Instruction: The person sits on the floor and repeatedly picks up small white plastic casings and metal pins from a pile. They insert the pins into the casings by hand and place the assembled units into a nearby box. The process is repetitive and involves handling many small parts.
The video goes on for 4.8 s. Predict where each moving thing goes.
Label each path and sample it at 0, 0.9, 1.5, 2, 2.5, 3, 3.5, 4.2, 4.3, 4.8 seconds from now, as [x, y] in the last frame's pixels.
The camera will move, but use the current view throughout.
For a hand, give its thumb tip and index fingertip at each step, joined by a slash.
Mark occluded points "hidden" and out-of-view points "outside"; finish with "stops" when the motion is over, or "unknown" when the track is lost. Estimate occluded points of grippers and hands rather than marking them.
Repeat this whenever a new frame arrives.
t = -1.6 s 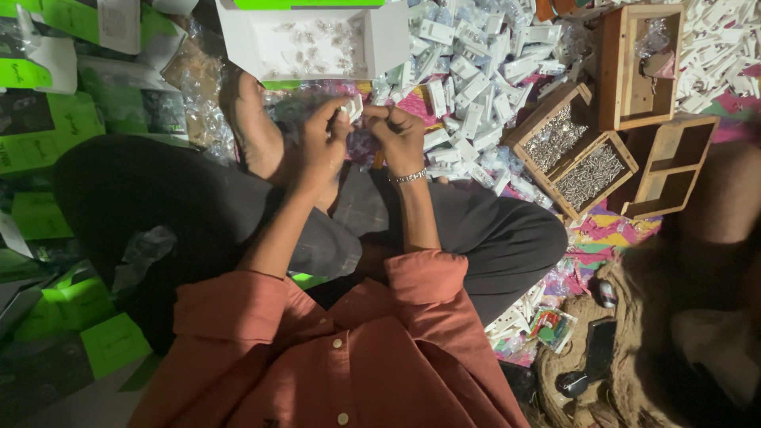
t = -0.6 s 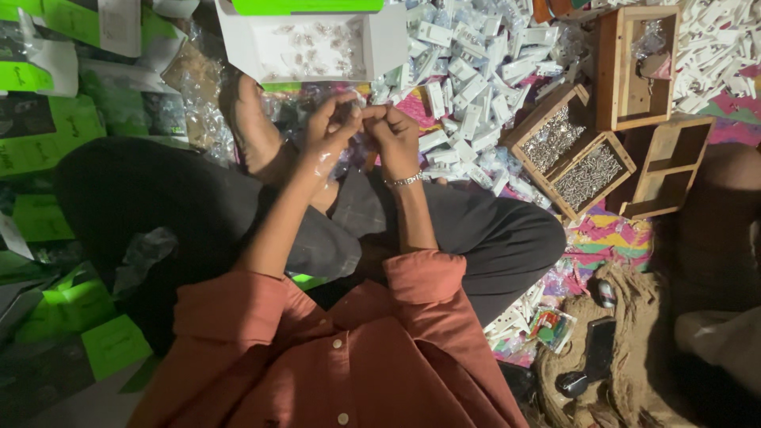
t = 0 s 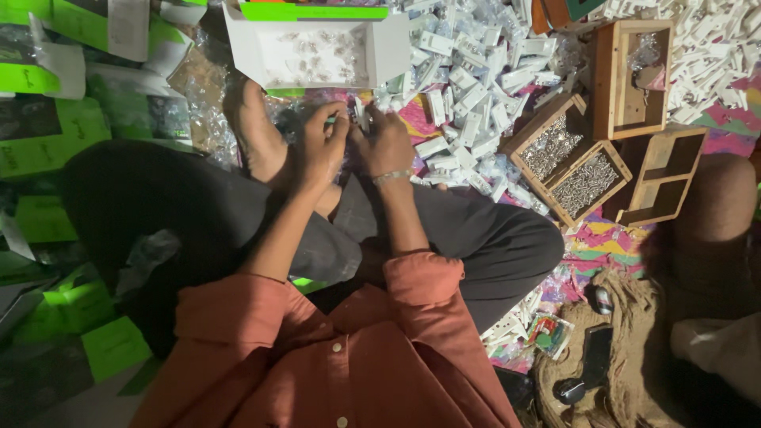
small white plastic casing: hidden hidden hidden [395, 139] [350, 144] hidden hidden [360, 142] [363, 143] [379, 134]
left hand: [345, 115]/[345, 105] [338, 113]/[339, 107] [349, 122]/[350, 114] [380, 134]/[381, 110] [342, 107]/[358, 113] [356, 119]/[370, 124] [346, 123]/[356, 116] [363, 132]/[358, 123] [363, 135]/[361, 132] [375, 138]/[374, 124]
right hand: [355, 121]/[364, 103] [515, 119]/[506, 118] [388, 150]/[404, 119] [401, 151]/[405, 133] [382, 159]/[380, 137] [366, 163]/[364, 148] [358, 177]/[352, 158] [366, 142]/[376, 137] [373, 136]/[380, 134] [414, 111]/[405, 121]

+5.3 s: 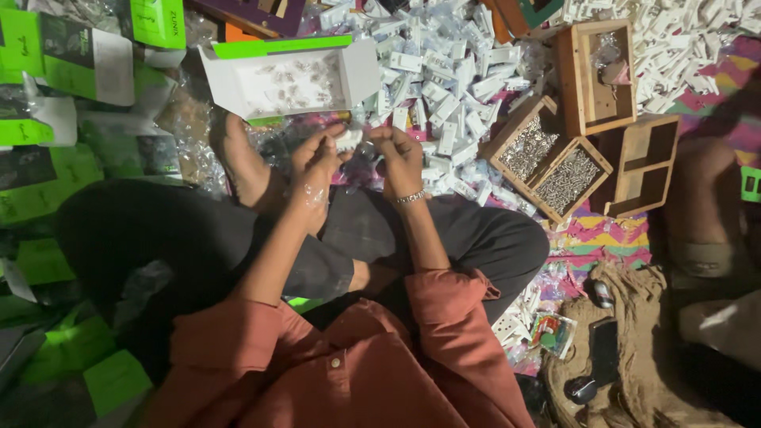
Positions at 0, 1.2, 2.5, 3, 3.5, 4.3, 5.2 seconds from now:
small white plastic casing: [348, 139] [345, 148] [338, 147] [342, 153] [336, 142] [339, 136] [339, 135]
small thin screwdriver: [376, 137] [373, 144] hidden [361, 159] [367, 154] [353, 152] [353, 147]
left hand: [333, 140]/[341, 129] [349, 160]/[348, 133] [324, 163]/[341, 132] [336, 140]/[341, 142] [343, 145]/[342, 125] stops
right hand: [377, 135]/[369, 132] [359, 146]/[353, 143] [350, 146]/[346, 148] [356, 160]/[346, 141] [354, 150]/[352, 145] [355, 157]/[354, 143] [351, 152]/[353, 144]

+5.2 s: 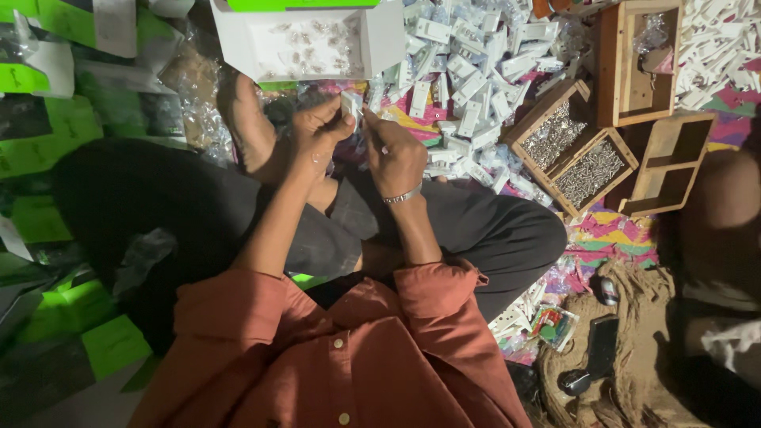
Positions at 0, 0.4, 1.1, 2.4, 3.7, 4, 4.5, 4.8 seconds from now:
small white plastic casing: [352, 107] [351, 106] [293, 72] [351, 124] hidden [340, 133] [353, 119] hidden
left hand: [356, 119]/[355, 98] [356, 119]/[354, 99] [295, 85]/[308, 73] [343, 124]/[350, 105] [345, 105]/[352, 121] [330, 98]/[347, 110] [322, 97]/[355, 90] [363, 130]/[363, 108]
right hand: [365, 126]/[368, 118] [366, 127]/[369, 130] [354, 143]/[357, 134] [374, 118]/[365, 116] [359, 111]/[363, 111] [380, 114]/[379, 116] [343, 142]/[361, 108] [450, 105]/[448, 103]

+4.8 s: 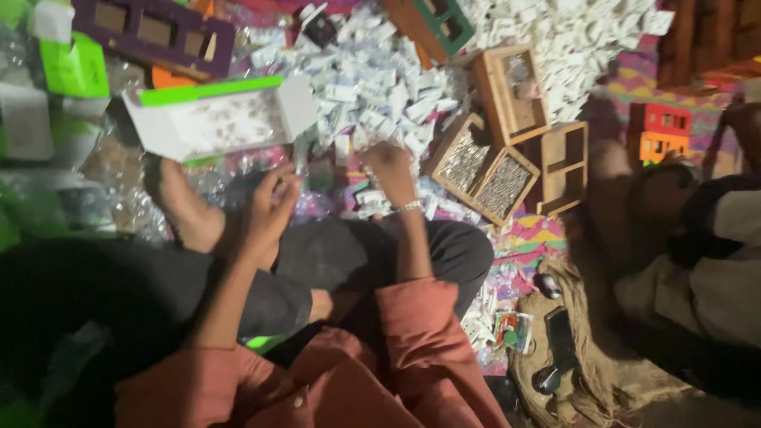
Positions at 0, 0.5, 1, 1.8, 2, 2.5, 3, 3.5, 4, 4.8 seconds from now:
left hand: [295, 187]/[292, 167] [282, 202]/[291, 180] [270, 190]/[279, 167] [317, 215]/[312, 186] [302, 212]/[281, 170] [267, 204]/[275, 181] outside [339, 215]/[330, 192] [187, 196]/[180, 184] [260, 185]/[273, 172]
right hand: [369, 151]/[368, 150] [344, 188]/[351, 159] [331, 167]/[339, 154] [333, 154]/[338, 146] [323, 172]/[325, 152] [315, 165]/[319, 155] [325, 156]/[336, 151] [338, 139]/[349, 147] [331, 142]/[340, 144] [299, 188]/[297, 180]

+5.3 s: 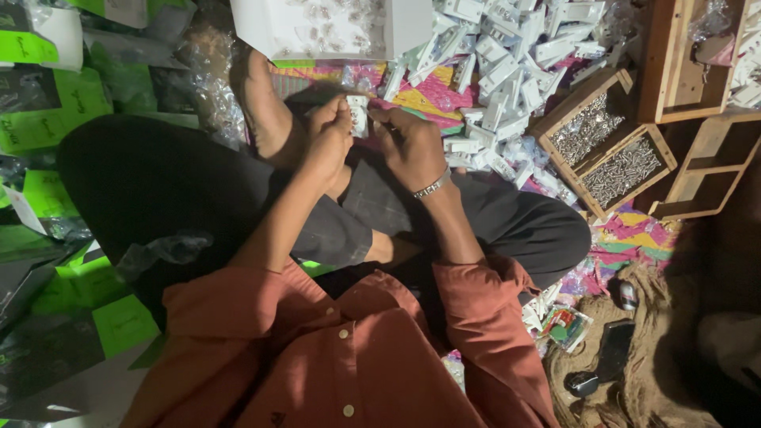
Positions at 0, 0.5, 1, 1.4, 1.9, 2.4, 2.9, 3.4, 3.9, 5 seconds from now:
small thin screwdriver: [383, 124] [381, 121] [379, 119] [377, 120] [376, 122] [374, 111] hidden hidden hidden hidden
left hand: [346, 103]/[364, 102] [337, 91]/[355, 94] [345, 93]/[366, 99] [345, 95]/[367, 100] [342, 102]/[355, 107] [349, 98]/[358, 94] [353, 107]/[358, 96] [361, 106]/[360, 97] [370, 108]/[370, 104] [355, 101]/[356, 88]
right hand: [381, 127]/[377, 114] [374, 146]/[368, 134] [368, 126]/[373, 112] [368, 129]/[369, 117] [361, 130]/[366, 137] [369, 119]/[372, 107] [394, 93]/[396, 99] [370, 105]/[375, 112] [382, 98]/[386, 113] [378, 129]/[372, 109]

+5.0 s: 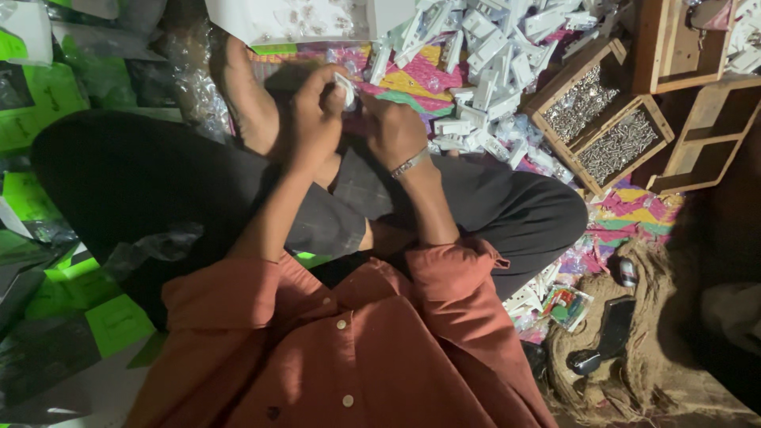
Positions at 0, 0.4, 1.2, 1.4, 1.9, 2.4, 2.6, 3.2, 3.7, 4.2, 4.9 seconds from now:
small white plastic casing: [345, 92] [342, 86] [356, 111] [358, 135] [338, 99] [335, 92] [325, 92] [327, 84] [320, 83] [323, 87] [332, 90]
small thin screwdriver: hidden hidden [379, 77] hidden hidden hidden hidden hidden [347, 104] [348, 107] [341, 112]
left hand: [341, 87]/[341, 73] [335, 100]/[339, 67] [348, 91]/[362, 93] [351, 106]/[369, 108] [333, 90]/[336, 76] [330, 87]/[336, 75] [320, 79]/[330, 68] [313, 66]/[323, 62] [304, 65]/[330, 64] [308, 69]/[314, 64] [318, 70]/[332, 68]
right hand: [366, 115]/[359, 94] [349, 117]/[350, 104] [373, 74]/[375, 84] [436, 47]/[432, 58] [337, 110]/[339, 78] [340, 99]/[347, 92] [340, 109]/[344, 100] [338, 116]/[346, 87] [345, 115]/[342, 92] [342, 122]/[342, 100] [339, 129]/[342, 115]

